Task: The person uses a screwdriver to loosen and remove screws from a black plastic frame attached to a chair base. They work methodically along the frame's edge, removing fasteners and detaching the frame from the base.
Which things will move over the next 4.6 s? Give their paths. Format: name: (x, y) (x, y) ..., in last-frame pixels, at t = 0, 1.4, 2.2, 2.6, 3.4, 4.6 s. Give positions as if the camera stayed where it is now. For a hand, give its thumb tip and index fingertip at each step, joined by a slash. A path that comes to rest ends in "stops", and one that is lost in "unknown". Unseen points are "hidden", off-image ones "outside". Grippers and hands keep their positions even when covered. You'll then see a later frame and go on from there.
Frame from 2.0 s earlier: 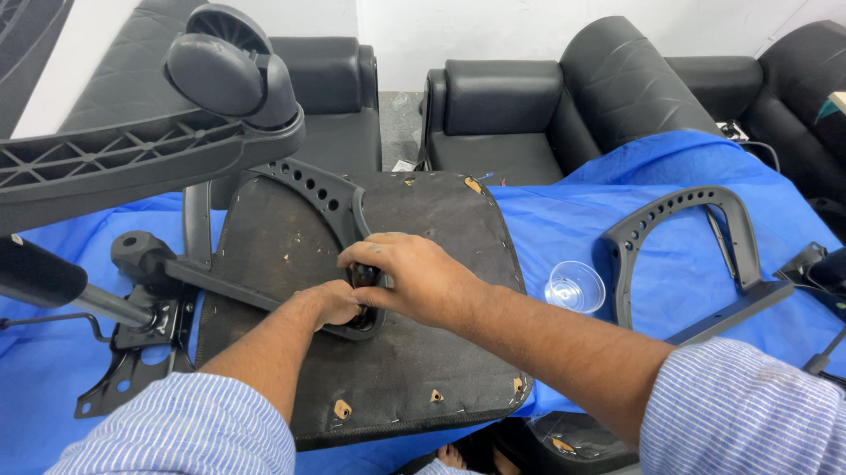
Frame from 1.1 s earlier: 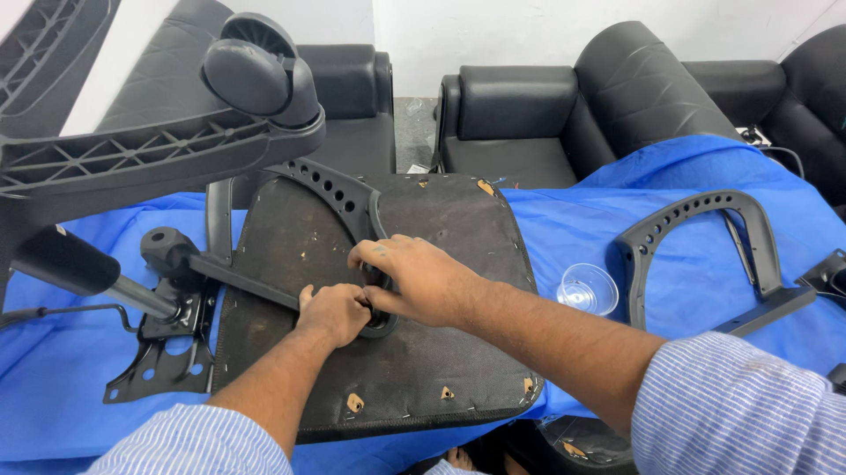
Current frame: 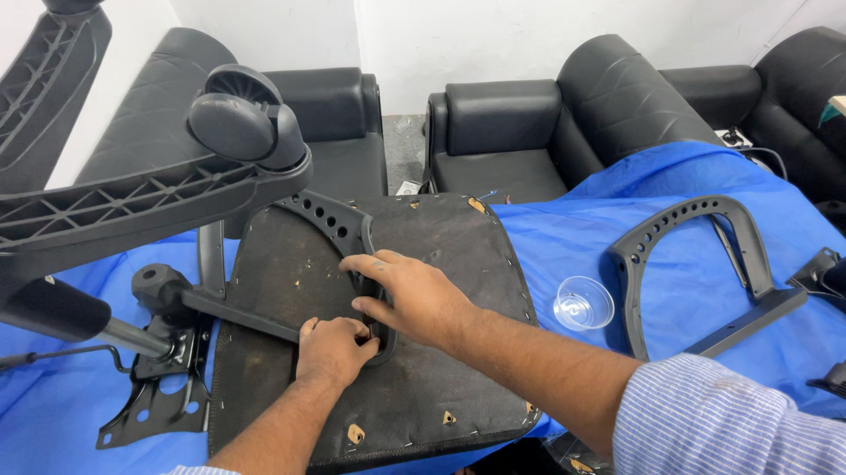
black-handled screwdriver: (366, 288) (331, 319) (334, 314) (343, 311) (345, 314) (354, 305)
left hand: (376, 341)/(367, 342) (391, 367)/(362, 344) stops
right hand: (357, 309)/(346, 267) (325, 343)/(307, 308) (324, 341)/(324, 299) (339, 332)/(317, 306) (332, 338)/(319, 305) (344, 324)/(337, 294)

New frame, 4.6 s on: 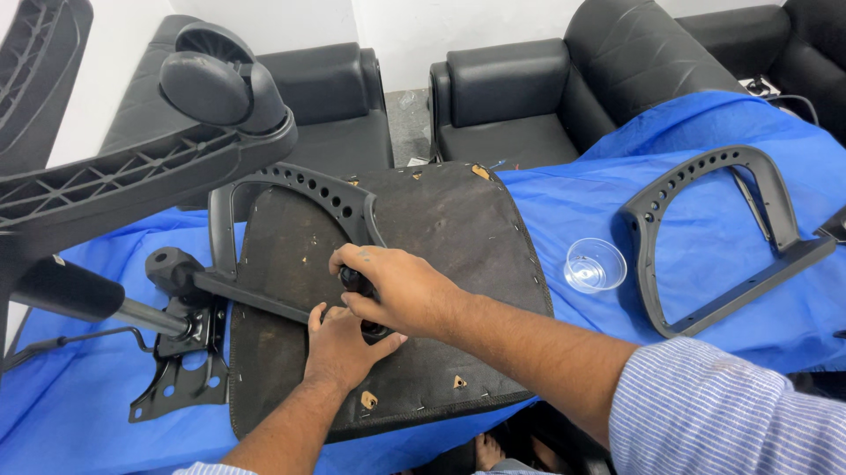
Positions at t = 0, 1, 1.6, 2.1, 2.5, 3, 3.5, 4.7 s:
black-handled screwdriver: (354, 282) (349, 280) (348, 283) (359, 268) (375, 248) (375, 251) (371, 250) (361, 257)
black plastic armrest frame with holes: (341, 207) (335, 210) (338, 208) (331, 214) (324, 215) (327, 207) stops
left hand: (404, 340)/(373, 318) (402, 342)/(366, 328) (406, 341)/(374, 326) (391, 355)/(360, 313) (331, 327)/(303, 333) (353, 309)/(357, 332) (348, 306)/(367, 311) (347, 305)/(370, 317)
right hand: (346, 301)/(338, 272) (347, 302)/(327, 264) (342, 312)/(339, 275) (347, 285)/(345, 251) (365, 263)/(369, 232) (366, 265)/(367, 238) (362, 266)/(363, 237) (353, 272)/(348, 241)

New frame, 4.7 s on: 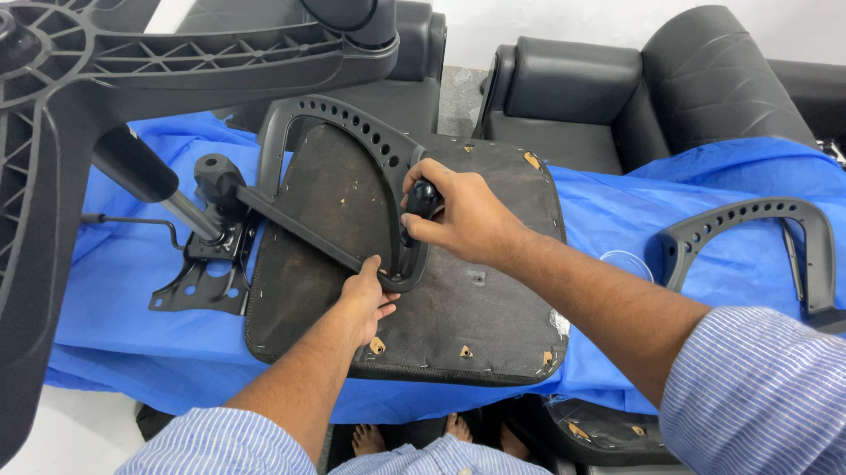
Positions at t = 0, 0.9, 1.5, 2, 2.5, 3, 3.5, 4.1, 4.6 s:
black-handled screwdriver: (418, 210) (390, 227) (388, 226) (389, 237) (420, 214) (390, 229) (425, 230) (454, 235) (459, 229)
black plastic armrest frame with holes: (389, 156) (389, 156) (388, 158) (388, 157) (385, 156) (387, 157) (413, 168) stops
left hand: (376, 259)/(394, 277) (375, 255)/(400, 273) (375, 257)/(403, 276) (375, 256)/(396, 276) (378, 261)/(393, 279) (377, 259)/(391, 280) (401, 257)/(415, 294) (428, 272)/(408, 316) (439, 307)/(409, 280)
right hand: (407, 222)/(409, 191) (371, 243)/(370, 224) (395, 238)/(364, 221) (364, 253)/(362, 237) (405, 212)/(409, 207) (373, 252)/(380, 218) (410, 249)/(414, 218) (441, 252)/(445, 228) (441, 235)/(450, 212)

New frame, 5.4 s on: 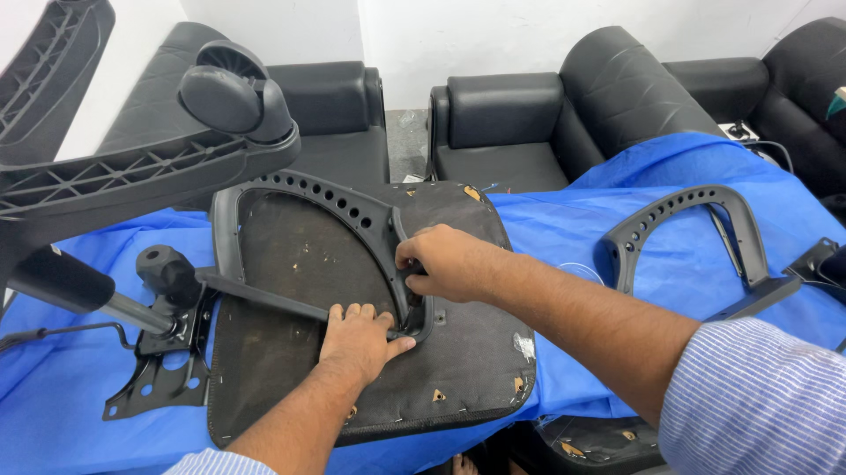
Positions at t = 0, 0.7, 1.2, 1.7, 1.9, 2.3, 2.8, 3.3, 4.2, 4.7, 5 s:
right hand: (415, 284)/(408, 269) (425, 291)/(424, 271) (412, 287)/(424, 275) (414, 296)/(421, 286) (417, 282)/(419, 271) (423, 291)/(418, 272) (418, 279)/(419, 265) (400, 280)/(419, 270) (412, 292)/(417, 278) (413, 305)/(413, 285) (407, 277)/(409, 265)

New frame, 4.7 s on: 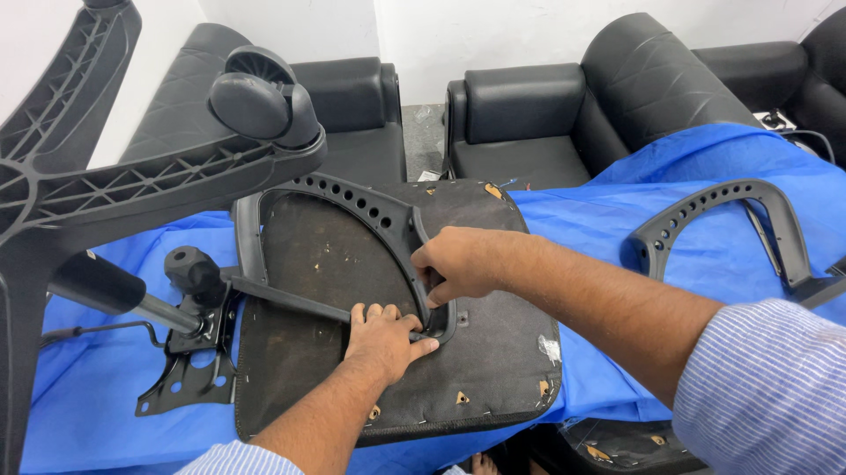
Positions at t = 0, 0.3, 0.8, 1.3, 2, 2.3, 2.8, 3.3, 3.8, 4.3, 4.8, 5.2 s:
black-handled screwdriver: (432, 282) (432, 266) (439, 272) (427, 275) (426, 248) (424, 257) (420, 260) (444, 252) (466, 260) stops
left hand: (437, 345)/(416, 328) (437, 344)/(416, 327) (436, 345)/(416, 328) (435, 353)/(414, 335) (427, 326)/(414, 309) (420, 314)/(410, 303) (420, 316)/(409, 304) (421, 317)/(413, 306) stops
right hand: (438, 304)/(437, 284) (432, 276)/(434, 264) (439, 285)/(436, 269) (427, 293)/(429, 275) (416, 260)/(412, 230) (409, 238)/(410, 235) (407, 252)/(400, 251) (434, 245)/(421, 241) (457, 261)/(455, 254) stops

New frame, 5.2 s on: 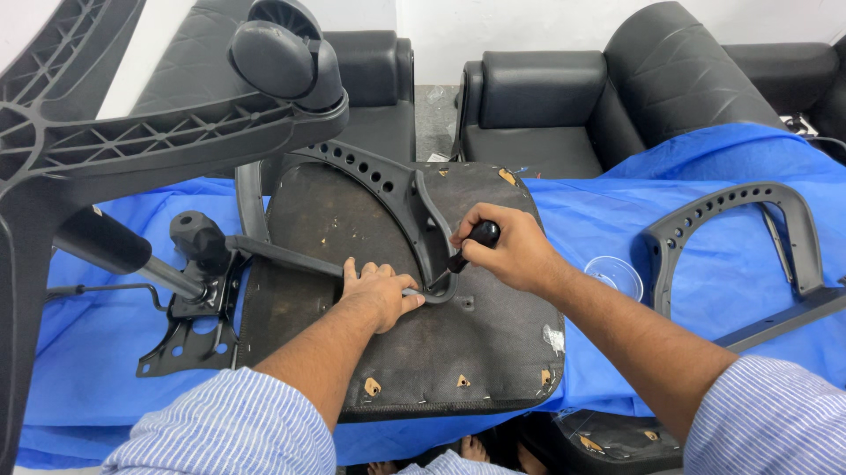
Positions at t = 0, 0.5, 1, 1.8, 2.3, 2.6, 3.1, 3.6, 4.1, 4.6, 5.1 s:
black-handled screwdriver: (473, 245) (466, 241) (455, 257) (458, 240) (456, 245) (458, 242) (434, 266) (450, 245) (447, 230) stops
right hand: (467, 247)/(466, 239) (448, 235)/(460, 238) (445, 242)/(447, 245) (446, 228)/(450, 216) (458, 221)/(441, 212) (465, 213)/(455, 218) (425, 242)/(429, 242) (453, 241)/(447, 234) (440, 244)/(443, 213) (439, 251)/(431, 217) (443, 231)/(437, 206)

